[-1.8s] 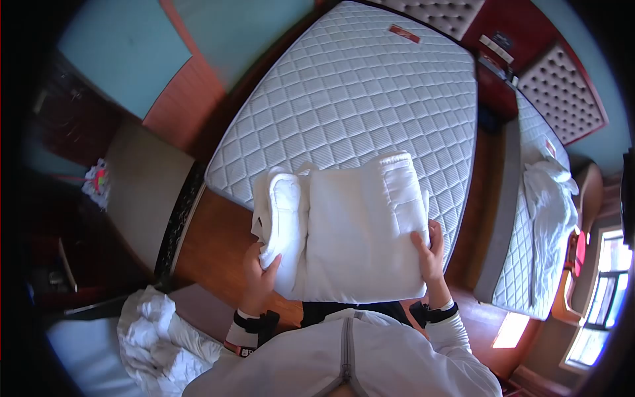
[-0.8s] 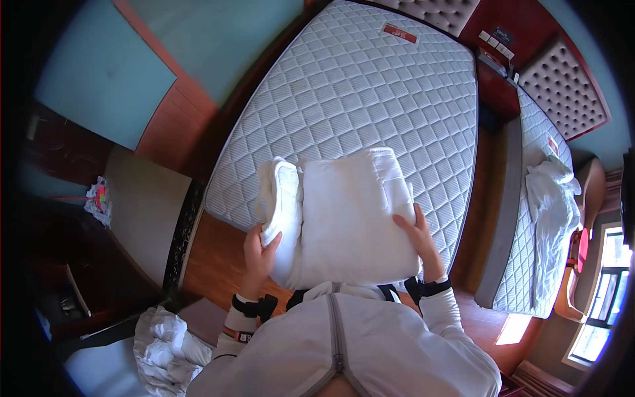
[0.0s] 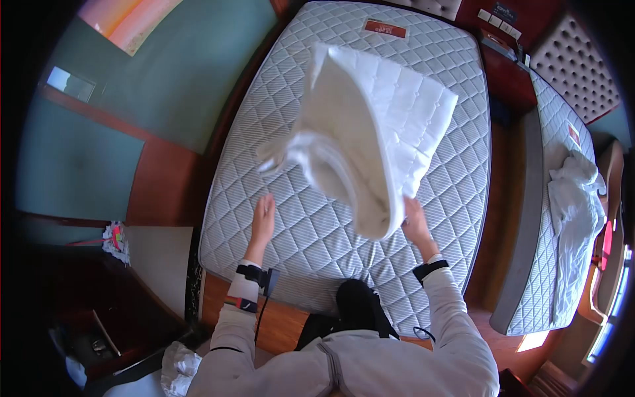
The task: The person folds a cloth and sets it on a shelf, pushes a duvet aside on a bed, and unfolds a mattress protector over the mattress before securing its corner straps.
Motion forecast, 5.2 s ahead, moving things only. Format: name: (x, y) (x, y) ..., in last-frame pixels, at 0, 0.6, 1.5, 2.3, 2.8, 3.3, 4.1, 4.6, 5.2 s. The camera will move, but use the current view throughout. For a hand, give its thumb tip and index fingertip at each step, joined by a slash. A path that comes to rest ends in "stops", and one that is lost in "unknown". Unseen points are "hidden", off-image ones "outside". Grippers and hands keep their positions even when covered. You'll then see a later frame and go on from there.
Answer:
white quilted mattress protector: (365, 134) (353, 163) (367, 179) (349, 183) (363, 193) (339, 197) (288, 232) (295, 296) outside
left hand: (271, 200)/(270, 195) (323, 235)/(317, 229) (317, 220)/(317, 220) (318, 241)/(324, 240) (321, 226)/(326, 223) (265, 228)/(266, 224) (247, 277)/(248, 275) (244, 318)/(242, 312) (277, 367)/(270, 351)
right hand: (404, 216)/(398, 200) (321, 203)/(338, 178) (439, 278)/(442, 275) (333, 189)/(329, 182) (476, 280)/(477, 275) (445, 267)/(451, 271) (390, 282)/(392, 275) (372, 356)/(376, 346) outside

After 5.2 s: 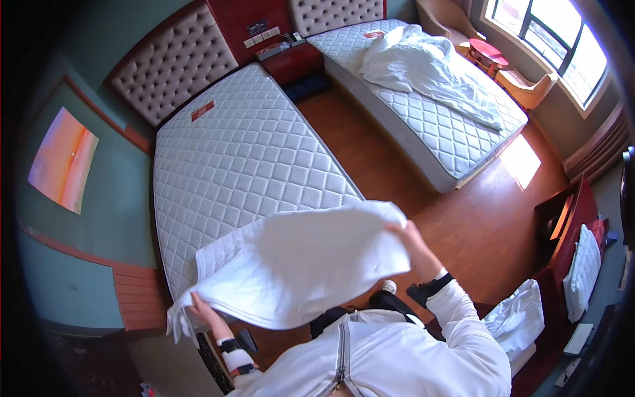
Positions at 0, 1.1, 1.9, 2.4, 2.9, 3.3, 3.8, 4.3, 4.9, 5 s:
white quilted mattress protector: (298, 260) (382, 119) (291, 116) (244, 122) (281, 154) (283, 156) (266, 141) (282, 180) (227, 176) (249, 181)
left hand: (190, 291)/(191, 292) (277, 73)/(276, 77) (244, 123)/(243, 131) (193, 125)/(192, 133) (330, 142)/(331, 146) (310, 104)/(307, 116) (306, 142)/(302, 145) (319, 154)/(316, 160) (234, 173)/(225, 186) (290, 171)/(293, 183)
right hand: (388, 225)/(382, 223) (487, 92)/(489, 85) (319, 27)/(314, 30) (257, 26)/(252, 31) (264, 61)/(263, 66) (258, 84)/(259, 91) (232, 52)/(232, 60) (290, 95)/(290, 104) (221, 97)/(219, 107) (243, 104)/(244, 112)

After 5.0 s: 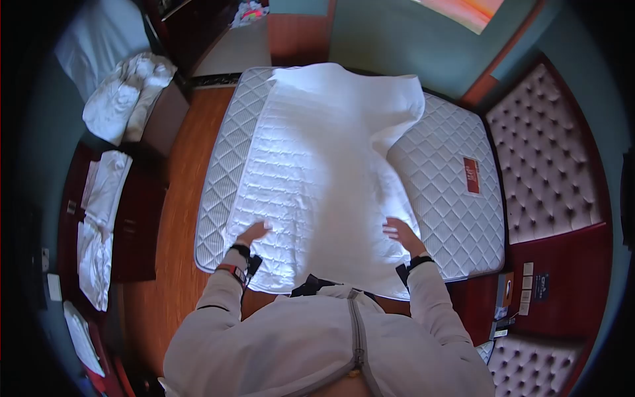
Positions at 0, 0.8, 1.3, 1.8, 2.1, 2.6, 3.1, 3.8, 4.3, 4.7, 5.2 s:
white quilted mattress protector: (327, 179) (327, 179) (311, 194) (316, 192) (312, 184) (313, 182) (313, 189) (311, 176) (306, 177) (314, 163) (308, 165)
left hand: (271, 230)/(264, 225) (266, 334)/(263, 332) (234, 274)/(225, 270) (232, 261)/(229, 257) (224, 259)/(225, 257) (233, 255)/(231, 254) (227, 256)/(232, 253) (147, 240)/(148, 240) (148, 206)/(149, 207) (176, 154)/(186, 142) (246, 136)/(261, 126)
right hand: (393, 220)/(387, 218) (347, 268)/(343, 270) (338, 278)/(337, 279) (272, 273)/(274, 273) (224, 247)/(232, 243) (231, 230)/(237, 234) (236, 225)/(239, 229) (215, 229)/(219, 235) (228, 201)/(230, 207) (247, 176)/(249, 181) (177, 179)/(176, 180)

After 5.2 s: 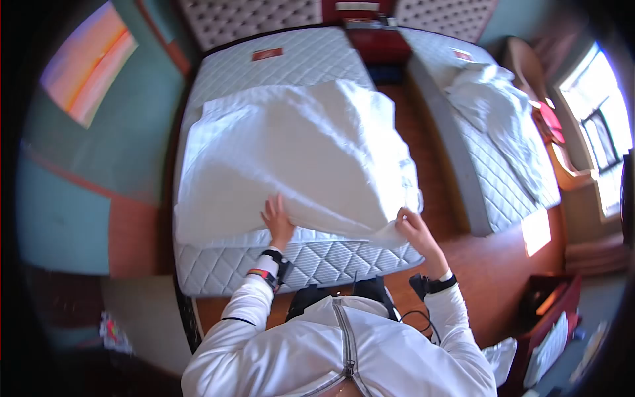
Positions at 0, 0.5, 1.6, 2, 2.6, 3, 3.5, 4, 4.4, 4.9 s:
white quilted mattress protector: (298, 164) (282, 185) (258, 202) (256, 203) (241, 210) (238, 222) (237, 226) (237, 231) (233, 234) (232, 238)
left hand: (291, 218)/(280, 196) (278, 243)/(277, 241) (268, 307)/(271, 292) (270, 303)/(277, 290) (255, 239)/(252, 222) (259, 296)/(266, 288) (258, 299)/(262, 297) (243, 252)/(242, 247) (258, 272)/(261, 274) (235, 289)/(235, 288)
right hand: (398, 223)/(399, 227) (376, 258)/(378, 250) (250, 245)/(258, 248) (255, 260)/(264, 261) (252, 303)/(259, 294) (256, 223)/(269, 207) (251, 257)/(257, 246) (245, 311)/(248, 301) (248, 309)/(248, 302) (255, 260)/(256, 250)

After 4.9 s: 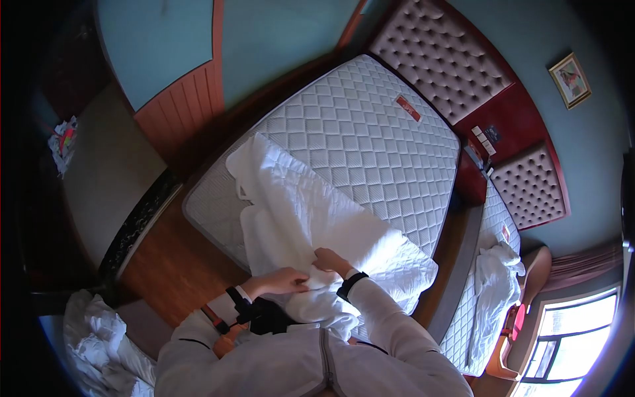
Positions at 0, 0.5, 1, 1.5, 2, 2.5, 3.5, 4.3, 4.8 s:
white quilted mattress protector: (322, 236) (341, 263) (364, 261) (340, 268) (383, 278) (375, 279) (444, 307) (389, 307) (405, 298)
left hand: (307, 287)/(301, 283) (259, 208)/(248, 214) (356, 267)/(367, 266) (298, 297)/(301, 300) (346, 246)/(361, 202) (311, 237)/(319, 229) (397, 281)/(411, 247) (367, 340)/(372, 330) (349, 341)/(336, 327)
right hand: (312, 264)/(315, 256) (362, 332)/(356, 322) (397, 248)/(403, 223) (327, 240)/(327, 231) (348, 245)/(354, 241) (334, 234)/(331, 223) (486, 268)/(498, 258) (369, 288)/(364, 274) (441, 228)/(445, 221)

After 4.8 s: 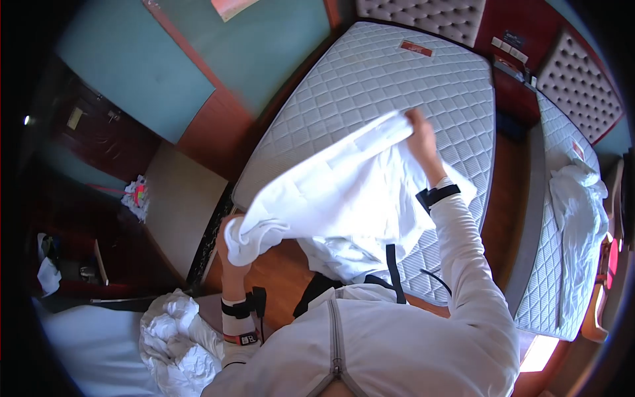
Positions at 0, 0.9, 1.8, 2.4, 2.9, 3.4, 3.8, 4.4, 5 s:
white quilted mattress protector: (352, 203) (301, 184) (375, 44) (334, 170) (311, 135) (354, 128) (367, 168) (364, 177) (385, 181)
left hand: (261, 237)/(243, 218) (270, 181)/(274, 160) (299, 141)/(293, 123) (286, 211)/(294, 209) (266, 142)/(273, 142) (288, 174)/(288, 169) (306, 227)/(308, 218) (301, 245)/(299, 246) (366, 279)/(370, 256)
right hand: (408, 124)/(406, 114) (330, 218)/(343, 165) (417, 8)/outside (337, 176)/(346, 161) (342, 28)/(355, 15) (401, 107)/(420, 106) (358, 255)/(365, 258) (393, 271)/(403, 272) (385, 260)/(383, 255)

